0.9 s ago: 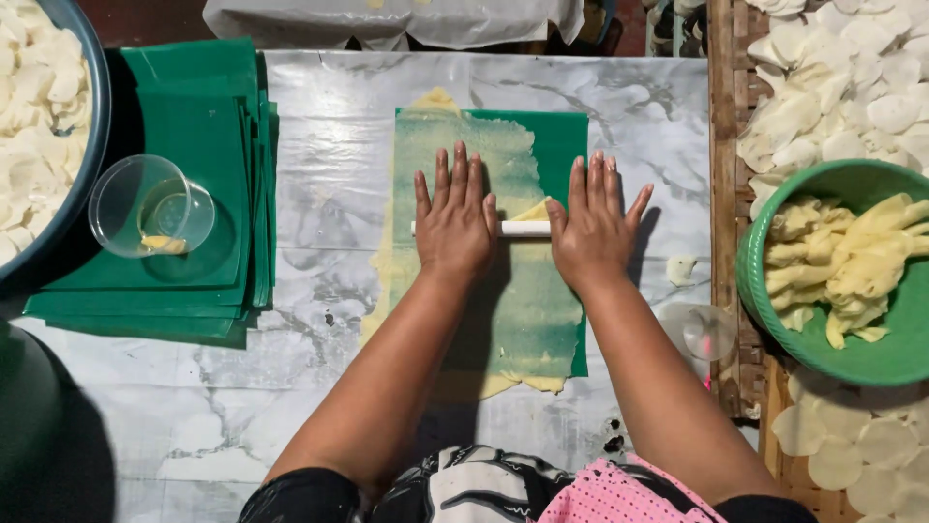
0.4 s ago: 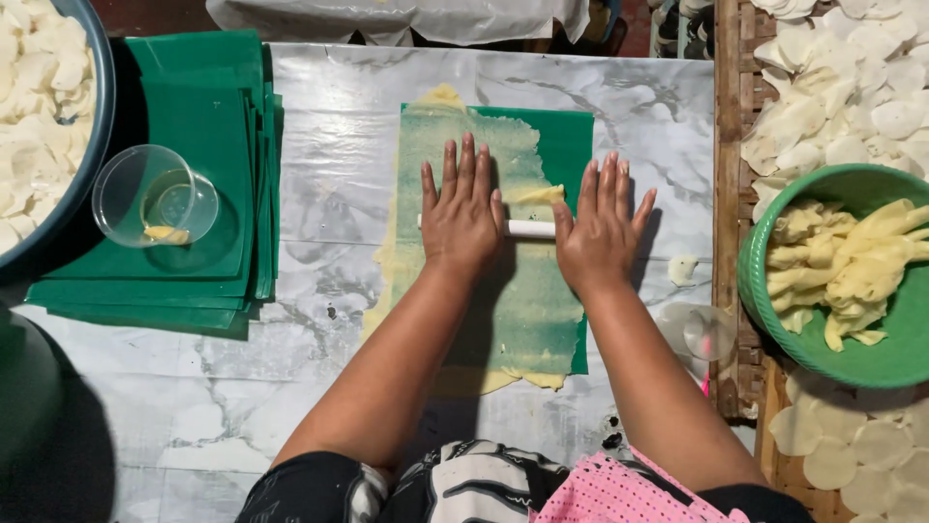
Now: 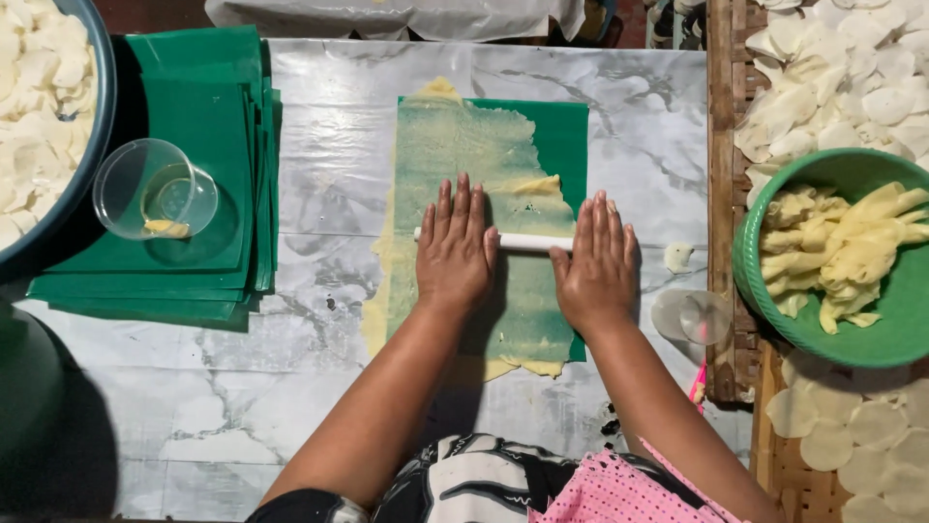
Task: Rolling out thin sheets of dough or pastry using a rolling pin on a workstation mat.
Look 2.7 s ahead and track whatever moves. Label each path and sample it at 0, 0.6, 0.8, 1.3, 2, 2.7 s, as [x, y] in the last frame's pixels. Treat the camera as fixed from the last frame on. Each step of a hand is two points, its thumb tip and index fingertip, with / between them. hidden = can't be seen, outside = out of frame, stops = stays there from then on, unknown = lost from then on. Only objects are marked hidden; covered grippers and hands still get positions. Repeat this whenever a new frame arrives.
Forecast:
white rolling pin: [518, 241] [514, 237] [519, 209] [515, 229] [517, 178] [515, 222]
left hand: [497, 230]/[479, 185] [493, 219]/[479, 174] [496, 160]/[478, 119] [492, 201]/[476, 154] [490, 87]/[462, 47] [484, 198]/[472, 153]
right hand: [551, 246]/[588, 201] [545, 245]/[584, 199] [548, 181]/[580, 140] [547, 229]/[575, 178] [569, 103]/[590, 79] [560, 241]/[561, 209]

